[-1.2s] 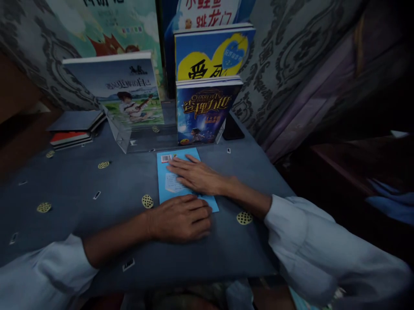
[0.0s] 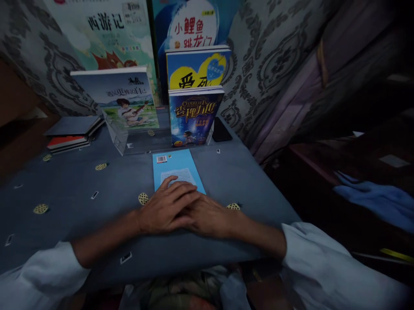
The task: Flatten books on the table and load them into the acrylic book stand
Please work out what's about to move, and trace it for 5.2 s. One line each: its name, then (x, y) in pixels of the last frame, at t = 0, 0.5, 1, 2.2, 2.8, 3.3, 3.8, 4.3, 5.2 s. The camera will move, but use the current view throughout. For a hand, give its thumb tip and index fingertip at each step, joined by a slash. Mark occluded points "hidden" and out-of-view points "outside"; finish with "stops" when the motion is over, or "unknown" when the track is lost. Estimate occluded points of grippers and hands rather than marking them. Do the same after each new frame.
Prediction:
paperback with girl on cover and blue back: (177, 178) (177, 178) (177, 178) (186, 183) (172, 176) stops
left hand: (195, 222)/(201, 196) (188, 171)/(193, 156) (170, 181)/(174, 161) unknown
right hand: (176, 223)/(161, 210) (191, 224)/(176, 202) (191, 216)/(185, 186) (208, 192)/(202, 189) (189, 179)/(185, 164) (175, 170)/(170, 163) (181, 157)/(175, 152) (186, 153)/(178, 150) (184, 157)/(179, 154)

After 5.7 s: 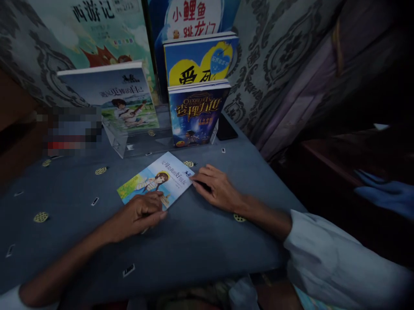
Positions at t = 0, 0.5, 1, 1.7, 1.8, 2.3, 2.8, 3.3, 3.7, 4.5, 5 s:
paperback with girl on cover and blue back: (157, 183) (158, 184) (159, 183) (159, 187) (161, 187) (165, 180) (161, 180) stops
left hand: (169, 213)/(150, 229) (183, 193)/(181, 182) (183, 190)/(182, 184) (158, 182)/(158, 171) (157, 182)/(155, 172) (157, 170)/(152, 164) (156, 167)/(153, 155) (155, 167)/(153, 156) (159, 198)/(162, 175) (180, 167)/(182, 154) (183, 174)/(185, 160)
right hand: (193, 182)/(187, 183) (200, 178)/(192, 182) (205, 173)/(194, 171) (194, 184)/(185, 182) (192, 180)/(183, 177) (179, 162)/(173, 156) (176, 165)/(171, 155) (181, 210)/(171, 188) (182, 209)/(172, 194) stops

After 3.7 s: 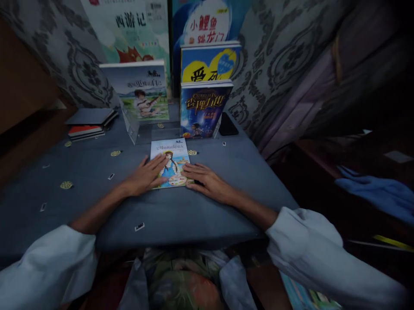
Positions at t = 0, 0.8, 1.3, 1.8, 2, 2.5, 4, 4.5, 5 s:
left hand: (167, 177)/(170, 159) (186, 154)/(188, 144) (188, 159)/(190, 149) (189, 194)/(192, 175) (188, 189)/(189, 174) (189, 184)/(189, 172) (166, 168)/(160, 157) unknown
right hand: (186, 186)/(178, 174) (186, 186)/(180, 175) (186, 186)/(181, 175) (196, 168)/(187, 165) (195, 168)/(186, 165) (194, 186)/(187, 185) (194, 194)/(188, 192) (194, 193)/(189, 193) (197, 191)/(190, 191)

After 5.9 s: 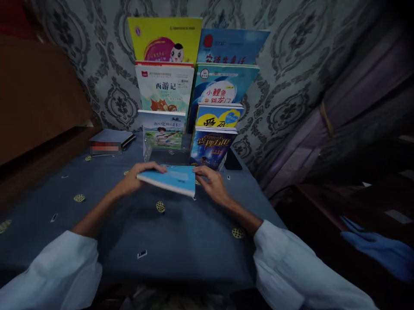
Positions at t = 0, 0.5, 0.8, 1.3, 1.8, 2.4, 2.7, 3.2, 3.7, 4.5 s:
paperback with girl on cover and blue back: (170, 179) (176, 195) (176, 195) (176, 195) (175, 195) (168, 180) (159, 139) (163, 122) (164, 131) (164, 130)
left hand: (160, 179)/(163, 173) (167, 211)/(176, 196) (166, 212)/(176, 196) (166, 213)/(175, 195) (166, 213)/(176, 191) (156, 182)/(162, 175) (147, 140)/(144, 130) (151, 114)/(142, 107) (147, 122)/(144, 113) (145, 125)/(148, 125)
right hand: (195, 176)/(192, 175) (172, 184)/(163, 180) (167, 180)/(165, 170) (175, 204)/(174, 182) (184, 231)/(177, 202) (189, 186)/(179, 178) (180, 146)/(175, 143) (181, 120)/(179, 119) (178, 130)/(177, 120) (175, 134)/(176, 118)

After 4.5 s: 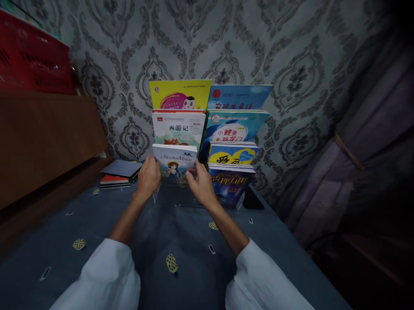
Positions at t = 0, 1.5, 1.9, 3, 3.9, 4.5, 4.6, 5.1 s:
left hand: (156, 162)/(159, 161) (156, 155)/(159, 157) (156, 156)/(158, 157) (155, 152)/(156, 158) (156, 156)/(156, 160) (155, 158)/(156, 160) (156, 158)/(156, 160) (129, 172)/(128, 171)
right hand: (187, 172)/(188, 156) (188, 166)/(187, 153) (188, 166)/(187, 153) (188, 166)/(185, 156) (191, 166)/(187, 164) (191, 167)/(187, 164) (191, 168)/(187, 164) (193, 167)/(189, 168)

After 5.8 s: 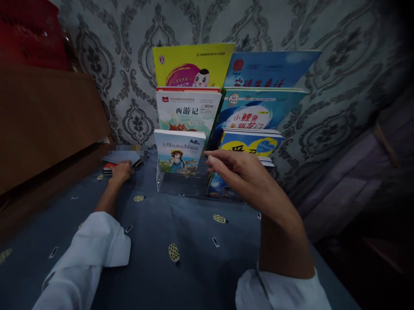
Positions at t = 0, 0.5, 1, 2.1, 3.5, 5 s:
thin gray notebook: (123, 158) (118, 169) (138, 227) (154, 242) (199, 264) (197, 262)
left hand: (130, 169)/(132, 165) (122, 182)/(127, 182) (153, 261)/(159, 254) (158, 250)/(162, 228) (188, 193)/(190, 204) (206, 251)/(210, 227)
right hand: (207, 158)/(198, 160) (192, 175)/(185, 181) (130, 253)/(126, 248) (175, 239)/(169, 219) (218, 254)/(210, 240) (220, 229)/(209, 215)

